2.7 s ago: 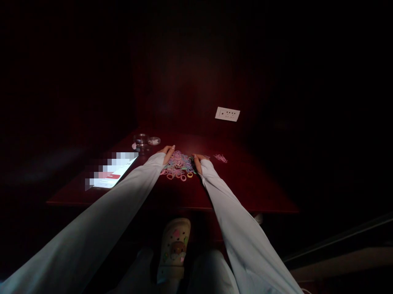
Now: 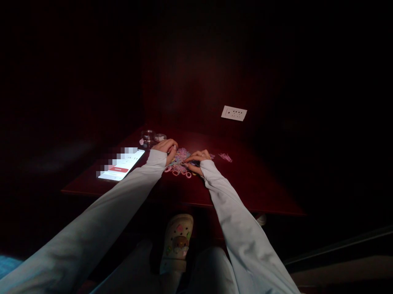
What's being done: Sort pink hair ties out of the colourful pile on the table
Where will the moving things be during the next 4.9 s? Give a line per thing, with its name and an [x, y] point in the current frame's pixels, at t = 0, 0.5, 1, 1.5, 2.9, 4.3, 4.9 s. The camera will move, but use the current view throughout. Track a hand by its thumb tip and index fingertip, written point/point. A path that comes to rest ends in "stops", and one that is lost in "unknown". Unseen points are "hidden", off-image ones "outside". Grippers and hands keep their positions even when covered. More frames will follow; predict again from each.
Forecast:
pink hair tie: hidden hidden [189, 155] [189, 154] [231, 157] hidden hidden
left hand: [174, 146]/[177, 148] [179, 151]/[180, 154] [187, 158]/[186, 159] [185, 154]/[184, 157] [183, 154]/[181, 159] [171, 146]/[172, 148] [178, 157]/[183, 156]
right hand: [184, 164]/[184, 162] [185, 160]/[185, 160] [190, 153]/[188, 155] [189, 154]/[189, 154] [233, 155]/[233, 158] [185, 156]/[188, 157] [186, 155]/[185, 156]

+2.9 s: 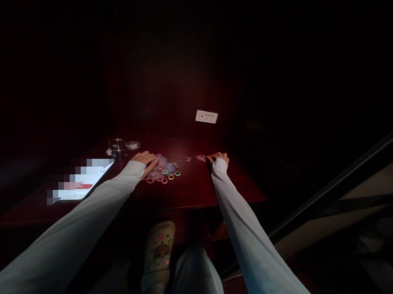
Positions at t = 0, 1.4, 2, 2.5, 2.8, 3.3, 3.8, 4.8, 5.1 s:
left hand: [157, 160]/[156, 165] [143, 153]/[144, 155] [152, 163]/[158, 162] [152, 163]/[155, 163] [154, 166]/[155, 165] [155, 164]/[155, 164] [157, 161]/[159, 157] [156, 158]/[156, 160] [155, 157]/[155, 159]
right hand: [207, 155]/[207, 158] [159, 162]/[163, 162] [160, 160]/[160, 162] [160, 165]/[160, 162] [160, 167]/[160, 163] [163, 162]/[163, 160] [159, 158]/[164, 157] stops

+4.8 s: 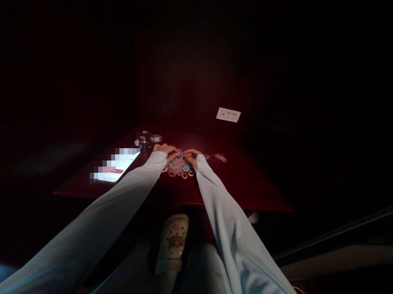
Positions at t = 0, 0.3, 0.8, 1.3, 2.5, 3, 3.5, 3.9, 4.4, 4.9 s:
pink hair tie: hidden hidden hidden [180, 153] [187, 147] [224, 156] hidden hidden hidden hidden
pink hair tie: hidden hidden hidden hidden hidden hidden hidden [184, 156] [187, 157] [224, 154]
right hand: [181, 154]/[182, 154] [183, 152]/[183, 152] [180, 159]/[181, 154] [179, 155]/[179, 155] [189, 149]/[188, 149] [227, 156]/[226, 159] [230, 151]/[228, 149] [182, 158]/[183, 155] [187, 156]/[188, 157] [227, 151]/[227, 157]

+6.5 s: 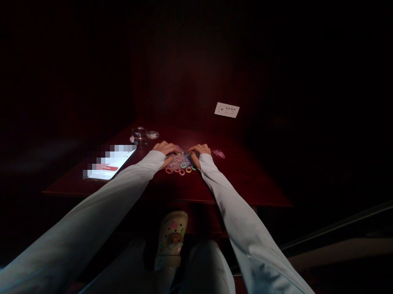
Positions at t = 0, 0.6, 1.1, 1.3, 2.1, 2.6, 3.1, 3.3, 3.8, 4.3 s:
pink hair tie: hidden hidden hidden hidden hidden [182, 154] [184, 150] [182, 154] [223, 152] hidden
left hand: [171, 155]/[179, 153] [171, 157]/[178, 160] [171, 155]/[178, 155] [175, 154]/[177, 153] [179, 156]/[179, 156] [179, 157]/[180, 157] [179, 155]/[179, 157] [179, 155]/[178, 157] [177, 154]/[178, 155] [169, 154]/[179, 153]
right hand: [192, 153]/[187, 152] [183, 156]/[181, 155] [180, 153]/[181, 155] [182, 150]/[182, 153] [180, 153]/[179, 152] [180, 153]/[179, 152] [182, 148]/[183, 152] [178, 154]/[180, 156] [225, 148]/[224, 150] [214, 146]/[210, 143]

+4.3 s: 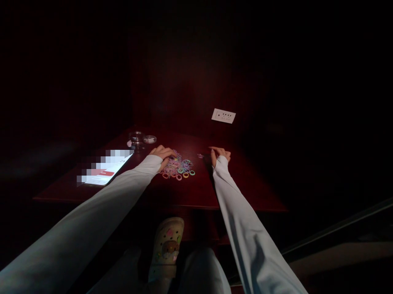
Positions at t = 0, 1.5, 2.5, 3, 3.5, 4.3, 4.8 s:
left hand: [166, 158]/[176, 158] [164, 158]/[171, 159] [174, 158]/[175, 161] [173, 158]/[174, 160] [172, 156]/[172, 158] [175, 160]/[175, 161] [176, 161]/[176, 162]
right hand: [212, 151]/[208, 148] [172, 172]/[171, 168] [175, 161]/[175, 163] [176, 160]/[177, 162] stops

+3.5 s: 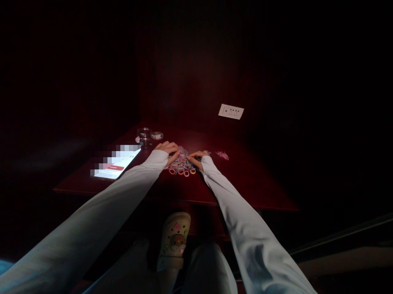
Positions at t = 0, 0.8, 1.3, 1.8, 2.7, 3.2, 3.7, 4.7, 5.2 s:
right hand: [184, 156]/[187, 159] [185, 154]/[188, 157] [184, 155]/[186, 157] [184, 156]/[185, 158] [192, 154]/[188, 164] [191, 154]/[188, 156] [185, 158]/[185, 155] [178, 169]/[176, 165] [176, 165]/[180, 164]

